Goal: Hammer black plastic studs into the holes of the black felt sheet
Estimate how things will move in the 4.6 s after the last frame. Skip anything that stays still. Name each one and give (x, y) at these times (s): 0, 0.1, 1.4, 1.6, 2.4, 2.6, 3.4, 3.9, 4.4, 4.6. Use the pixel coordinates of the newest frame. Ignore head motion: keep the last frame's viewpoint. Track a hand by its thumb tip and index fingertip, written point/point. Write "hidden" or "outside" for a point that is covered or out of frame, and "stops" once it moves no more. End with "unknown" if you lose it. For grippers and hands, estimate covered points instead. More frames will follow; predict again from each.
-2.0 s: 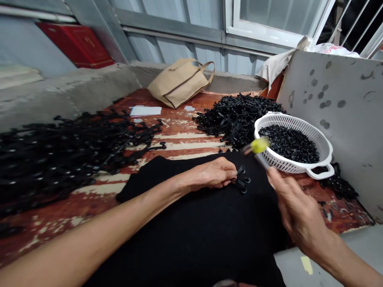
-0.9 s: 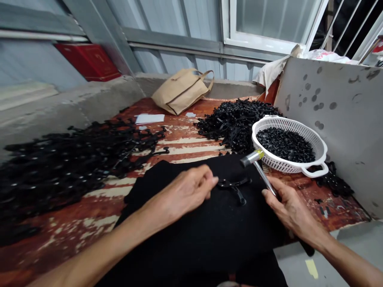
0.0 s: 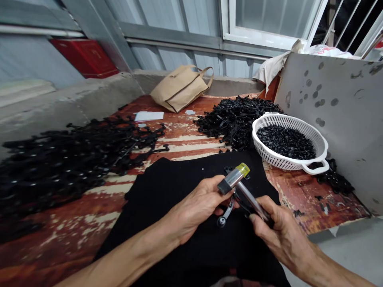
small mallet with yellow tip: (260, 212) (264, 211) (287, 212) (287, 212) (280, 197) (276, 189) (279, 197) (284, 192) (279, 195) (287, 206)
black plastic lattice piece: (233, 199) (234, 198) (238, 188) (238, 188) (237, 188) (236, 188) (236, 190) (236, 189) (235, 189) (221, 201)
left hand: (241, 189)/(235, 194) (245, 188)/(239, 191) (244, 175)/(236, 189) (247, 175)/(237, 187) (243, 177)/(235, 185) (244, 178)/(235, 185) (244, 178)/(235, 185) (242, 177)/(235, 185) (247, 183)/(233, 189) (232, 182)/(226, 181)
right hand: (254, 218)/(255, 225) (255, 216)/(258, 224) (278, 203)/(272, 203) (276, 203)/(270, 202) (284, 206)/(273, 178) (284, 201)/(269, 174) (284, 203)/(271, 178) (287, 204)/(275, 177) (284, 206)/(268, 181) (287, 206)/(278, 185)

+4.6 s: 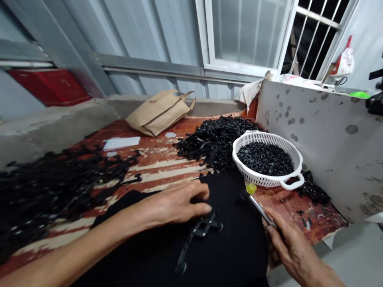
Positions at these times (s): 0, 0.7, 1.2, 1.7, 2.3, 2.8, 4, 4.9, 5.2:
small mallet with yellow tip: (272, 225) (270, 219) (273, 217) (282, 203) (285, 207) stops
black plastic lattice piece: (202, 230) (204, 224) (204, 224) (204, 224) (204, 224) (204, 224) (151, 236) (112, 234) (92, 239)
handful of black plastic studs: hidden (259, 161) (261, 161) (260, 152) (211, 185) (211, 191) (192, 208) (191, 198) (173, 209)
left hand: (212, 208)/(206, 207) (270, 180)/(266, 162) (259, 171)/(264, 169) (260, 157)/(263, 157) (211, 194)/(217, 192) (213, 198)/(217, 196) (128, 253)/(148, 232) (87, 256)/(95, 233) (71, 259)/(75, 241)
right hand: (270, 225)/(260, 204) (268, 224)/(261, 205) (275, 221)/(263, 202) (282, 204)/(276, 193) (287, 206)/(284, 197) (282, 182)/(277, 174) (237, 163)/(238, 160) (166, 241)/(167, 208) (126, 262)/(130, 222)

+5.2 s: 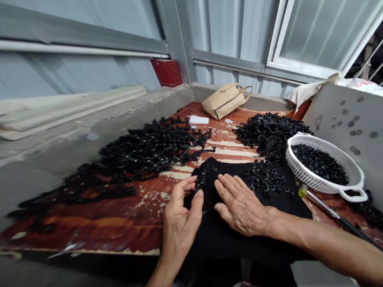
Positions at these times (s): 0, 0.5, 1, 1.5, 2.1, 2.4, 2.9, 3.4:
black plastic lattice piece: (200, 182) (199, 183) (194, 180) (190, 182) (194, 185) (193, 187) (195, 182) (192, 181)
handful of black plastic studs: (259, 180) (263, 180) (256, 179) (251, 183) stops
left hand: (200, 189)/(197, 179) (198, 189)/(193, 180) (196, 188)/(188, 182) (190, 187)/(182, 183) (188, 190)/(189, 185) (189, 192)/(190, 187) (190, 188)/(196, 180) (185, 176)/(190, 177)
right hand: (220, 204)/(219, 180) (225, 193)/(228, 172) (203, 175)/(203, 163) (212, 190)/(209, 171) (220, 183)/(217, 176) (212, 178)/(211, 170) (206, 174)/(206, 166) (204, 177)/(203, 181)

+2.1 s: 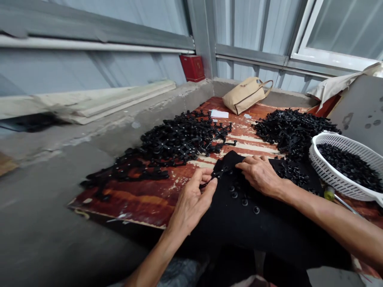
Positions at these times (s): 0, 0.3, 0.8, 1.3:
left hand: (214, 179)/(213, 174) (214, 181)/(214, 177) (216, 177)/(220, 171) (214, 165)/(216, 167)
right hand: (241, 176)/(238, 168) (233, 170)/(232, 163) (229, 165)/(229, 158) (230, 168)/(228, 172)

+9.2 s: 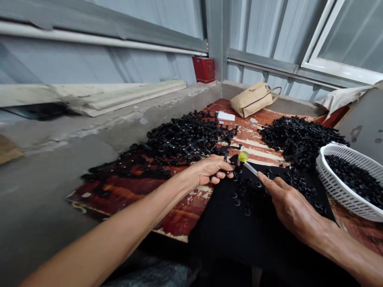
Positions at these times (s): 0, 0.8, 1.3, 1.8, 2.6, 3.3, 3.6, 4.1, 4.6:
small mallet with yellow tip: (272, 187) (279, 183) (293, 190) (326, 209) (372, 236) stops
black plastic lattice piece: (230, 166) (229, 167) (224, 154) (203, 117) (216, 122) hidden hidden hidden hidden
handful of black plastic studs: (269, 190) (269, 190) (269, 190) (269, 190) (279, 189) (273, 191) (273, 191) (275, 192) (270, 187)
left hand: (237, 171)/(231, 166) (234, 172)/(228, 168) (229, 159)/(224, 158) (230, 139)/(222, 126) (269, 241)/(283, 211) (242, 222)/(249, 225) (244, 224)/(251, 228) (242, 225)/(254, 206) (232, 191)/(235, 169)
right hand: (279, 192)/(256, 171) (281, 197)/(264, 168) (295, 197)/(282, 175) unknown

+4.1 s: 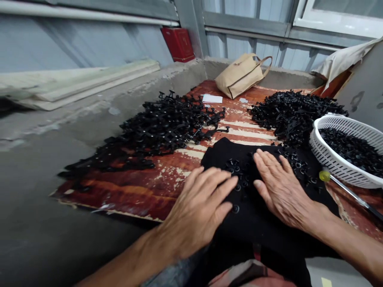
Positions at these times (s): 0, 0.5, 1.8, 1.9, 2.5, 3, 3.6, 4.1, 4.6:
left hand: (226, 205)/(240, 187) (219, 174)/(222, 153) (214, 160)/(215, 166) (216, 159)/(217, 165) (206, 175)/(211, 176) (212, 173)/(221, 173) (219, 171)/(223, 179) (221, 176)/(224, 185) (210, 181)/(215, 187)
right hand: (260, 183)/(253, 160) (232, 169)/(235, 151) (239, 167)/(238, 172) (239, 166)/(238, 170) (231, 164)/(231, 165) (239, 157)/(236, 156) (241, 166)/(239, 168) (239, 182)/(239, 185) (241, 171)/(238, 177)

